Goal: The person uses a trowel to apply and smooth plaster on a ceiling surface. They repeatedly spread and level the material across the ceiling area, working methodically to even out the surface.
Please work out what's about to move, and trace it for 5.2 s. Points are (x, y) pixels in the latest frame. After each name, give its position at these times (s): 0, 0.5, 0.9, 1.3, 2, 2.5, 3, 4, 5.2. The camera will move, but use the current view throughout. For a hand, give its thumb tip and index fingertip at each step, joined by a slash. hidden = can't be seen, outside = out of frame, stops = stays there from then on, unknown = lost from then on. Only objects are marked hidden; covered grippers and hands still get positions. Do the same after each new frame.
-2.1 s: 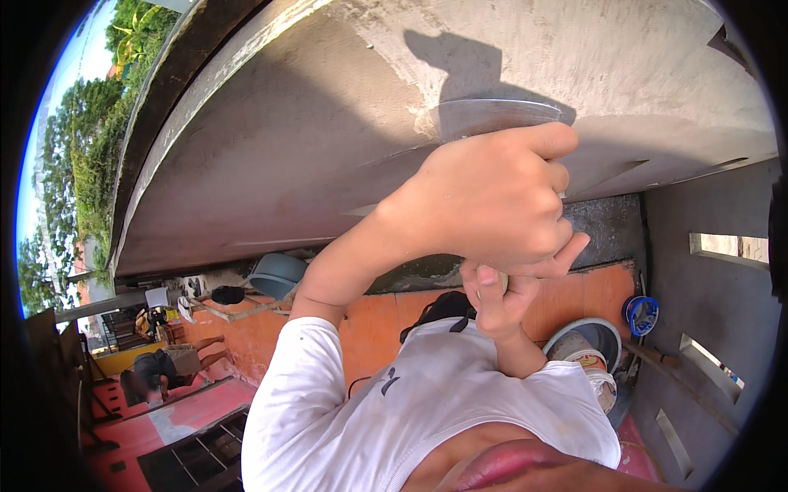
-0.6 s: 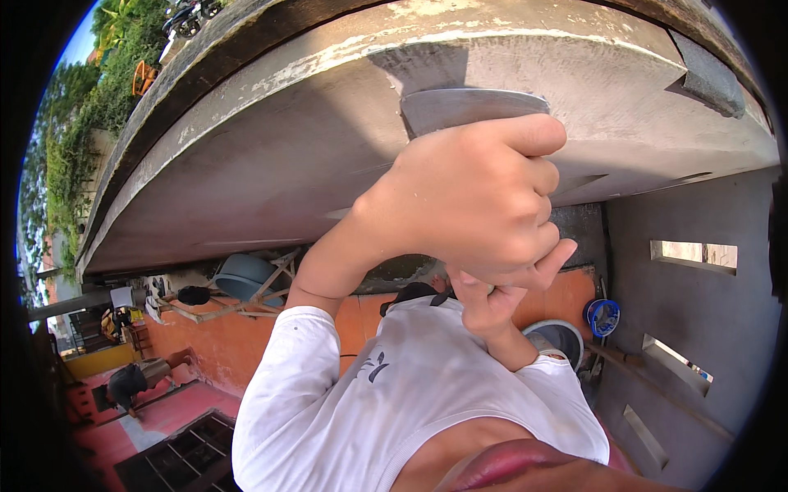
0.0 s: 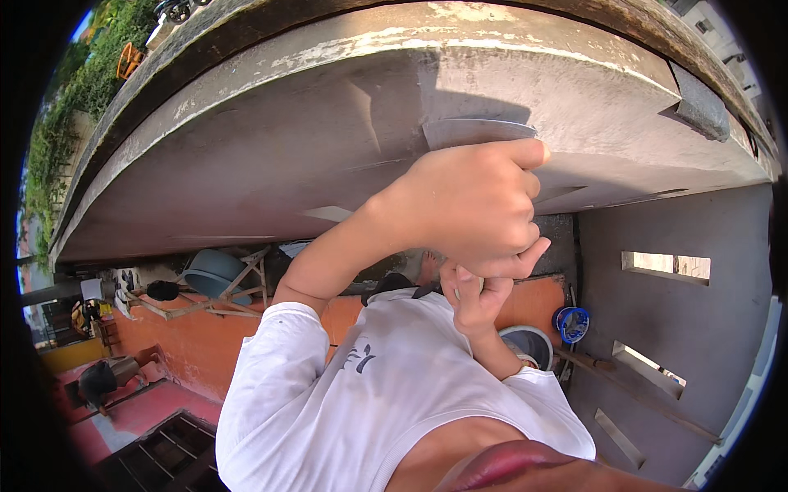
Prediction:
metal putty knife with cream handle: (478, 134) (476, 120) (501, 84) (489, 101) (474, 115) (474, 102) (473, 98) (489, 90) (506, 86)
left hand: (531, 249)/(482, 225) (534, 245)/(482, 222) (558, 241)/(498, 216) (542, 246)/(493, 227) (543, 253)/(489, 228) (535, 254)/(486, 224) (548, 243)/(495, 211) (550, 257)/(496, 217) (558, 256)/(492, 217)
right hand: (457, 275)/(462, 259) (467, 268)/(458, 249) (472, 269)/(466, 236) (466, 276)/(460, 244) (466, 277)/(459, 246) (459, 280)/(451, 243) (462, 272)/(455, 234) (457, 278)/(452, 237) (465, 271)/(464, 226)

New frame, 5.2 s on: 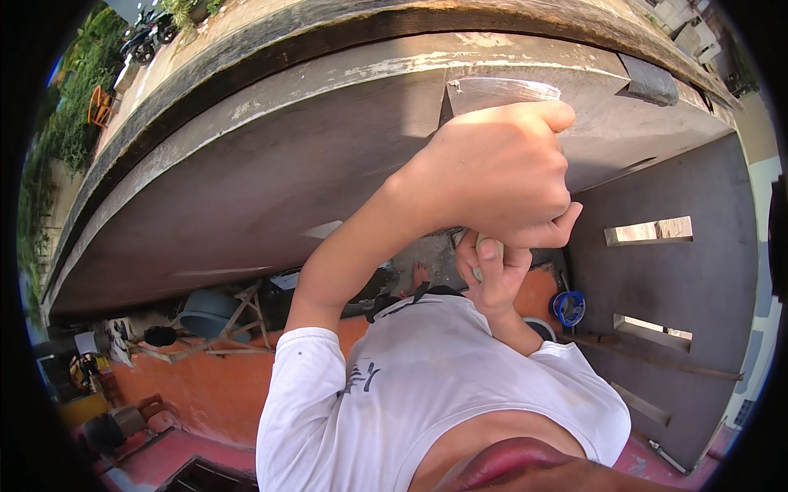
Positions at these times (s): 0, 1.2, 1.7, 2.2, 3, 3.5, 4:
metal putty knife with cream handle: (497, 95) (476, 99) (480, 84) (470, 131) (489, 169) (455, 264) (448, 333)
left hand: (557, 214)/(502, 195) (542, 206)/(498, 197) (548, 191)/(504, 186) (522, 212)/(491, 210) (415, 301)/(422, 296) (393, 314)/(393, 300) (438, 337)/(431, 313)
right hand: (486, 244)/(476, 211) (482, 250)/(465, 231) (478, 242)/(465, 210) (477, 242)/(468, 219) (506, 241)/(512, 189) (476, 287)/(469, 274) (466, 344)/(461, 333)

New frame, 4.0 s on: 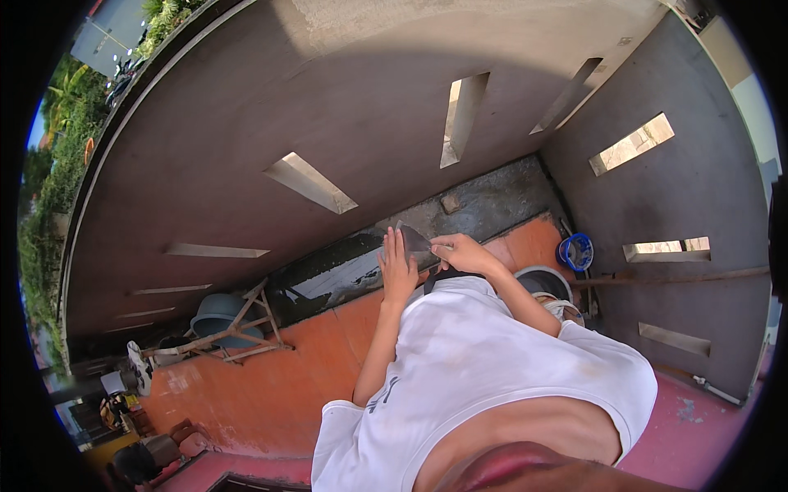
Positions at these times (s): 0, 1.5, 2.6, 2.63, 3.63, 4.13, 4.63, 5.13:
metal putty knife with cream handle: (419, 247) (452, 184) (438, 54) (439, 54) (434, 50) (435, 46) (425, 49) (426, 50)
left hand: (413, 258)/(400, 231) (471, 220)/(455, 199) (413, 32)/(460, 50) (413, 31)/(460, 51) (409, 23)/(455, 45) (409, 21)/(453, 38) (402, 24)/(443, 41) (399, 27)/(446, 43)
right hand: (436, 249)/(432, 244) (471, 200)/(461, 199) (449, 100)/(446, 74) (448, 100)/(446, 74) (442, 94)/(443, 71) (444, 90)/(444, 66) (439, 91)/(434, 71) (439, 94)/(435, 73)

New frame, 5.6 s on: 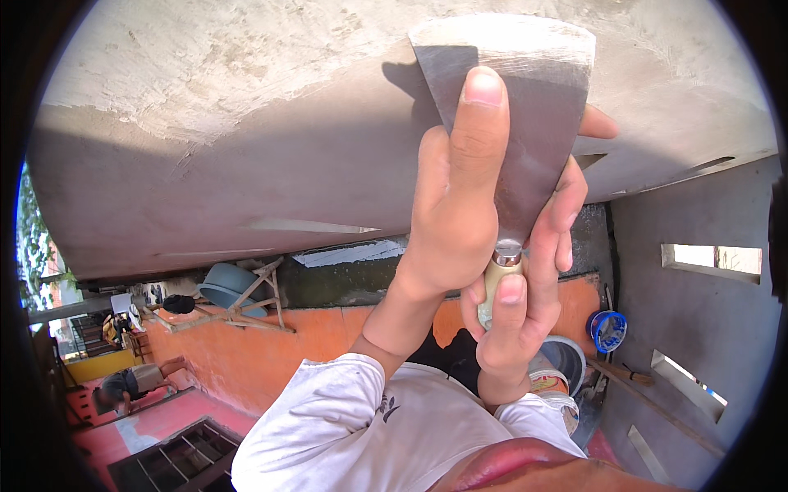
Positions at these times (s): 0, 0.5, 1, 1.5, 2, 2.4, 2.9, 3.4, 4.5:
metal putty knife with cream handle: (527, 148) (525, 151) (539, 142) (514, 138) (502, 132) (493, 140) (471, 121) (430, 135) (409, 142)
left hand: (455, 54)/(590, 137) (443, 45)/(595, 140) (474, 57)/(603, 143) (400, 41)/(583, 130) (375, 42)/(577, 126) (368, 53)/(566, 127) (323, 46)/(556, 110) (299, 78)/(515, 112) (257, 83)/(498, 115)
right hand: (512, 283)/(523, 197) (501, 287)/(512, 204) (532, 280)/(546, 194) (506, 285)/(523, 196) (503, 290)/(510, 203) (494, 286)/(503, 205) (476, 296)/(485, 205) (460, 285)/(469, 197) (446, 289)/(454, 199)

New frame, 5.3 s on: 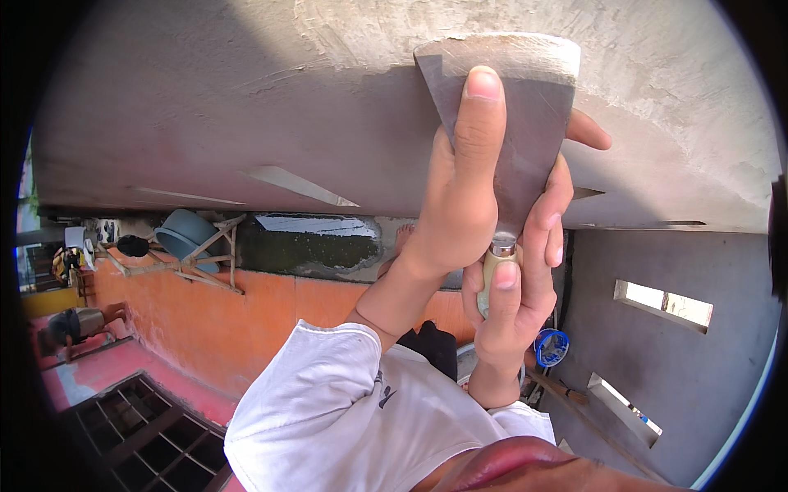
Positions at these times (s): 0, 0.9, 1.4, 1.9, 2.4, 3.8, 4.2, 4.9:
metal putty knife with cream handle: (517, 141) (519, 142) (503, 133) (485, 133) (506, 112) (413, 167) (414, 164) (419, 166)
left hand: (459, 51)/(578, 155) (472, 38)/(577, 157) (439, 37)/(575, 150) (419, 39)/(554, 145) (444, 11)/(563, 140) (389, 250)/(433, 233) (383, 239)/(429, 249) (399, 243)/(441, 260)
right hand: (500, 270)/(511, 203) (496, 273)/(515, 196) (489, 276)/(496, 198) (469, 267)/(482, 192) (475, 260)/(501, 170) (429, 130)/(419, 130) (349, 200)/(341, 162) (358, 144)/(357, 161)

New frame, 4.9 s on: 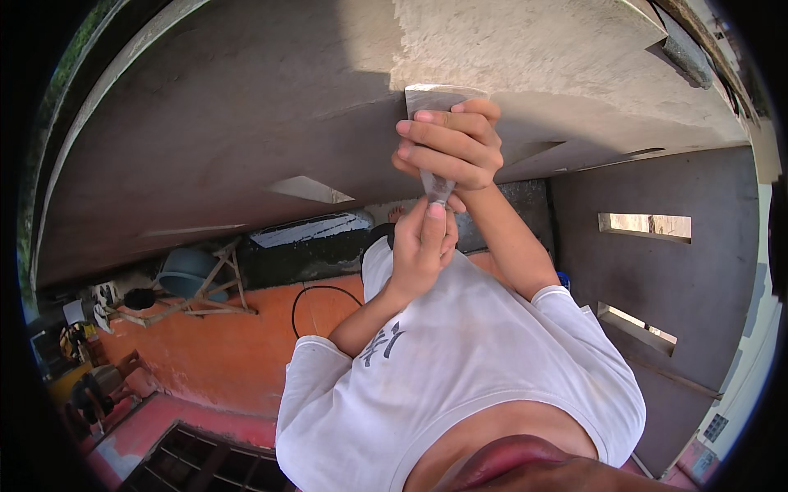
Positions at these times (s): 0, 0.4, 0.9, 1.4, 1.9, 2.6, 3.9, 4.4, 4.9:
metal putty knife with cream handle: (440, 150) (440, 141) (437, 144) (425, 152) (414, 153) (436, 138) (453, 117) (453, 125) (441, 123)
left hand: (435, 204)/(461, 211) (431, 199)/(456, 208) (423, 203)/(444, 217) (402, 207)/(423, 221) (389, 208)/(407, 223) (418, 195)/(437, 205) (437, 208)/(462, 192) (434, 224)/(459, 203) (416, 217)/(448, 200)
right hand: (398, 142)/(405, 153) (397, 135)/(404, 149) (394, 130)/(400, 143) (389, 127)/(391, 145) (375, 120)/(379, 140) (393, 111)/(393, 135) (388, 107)/(400, 127) (387, 117)/(395, 131) (385, 110)/(385, 128)

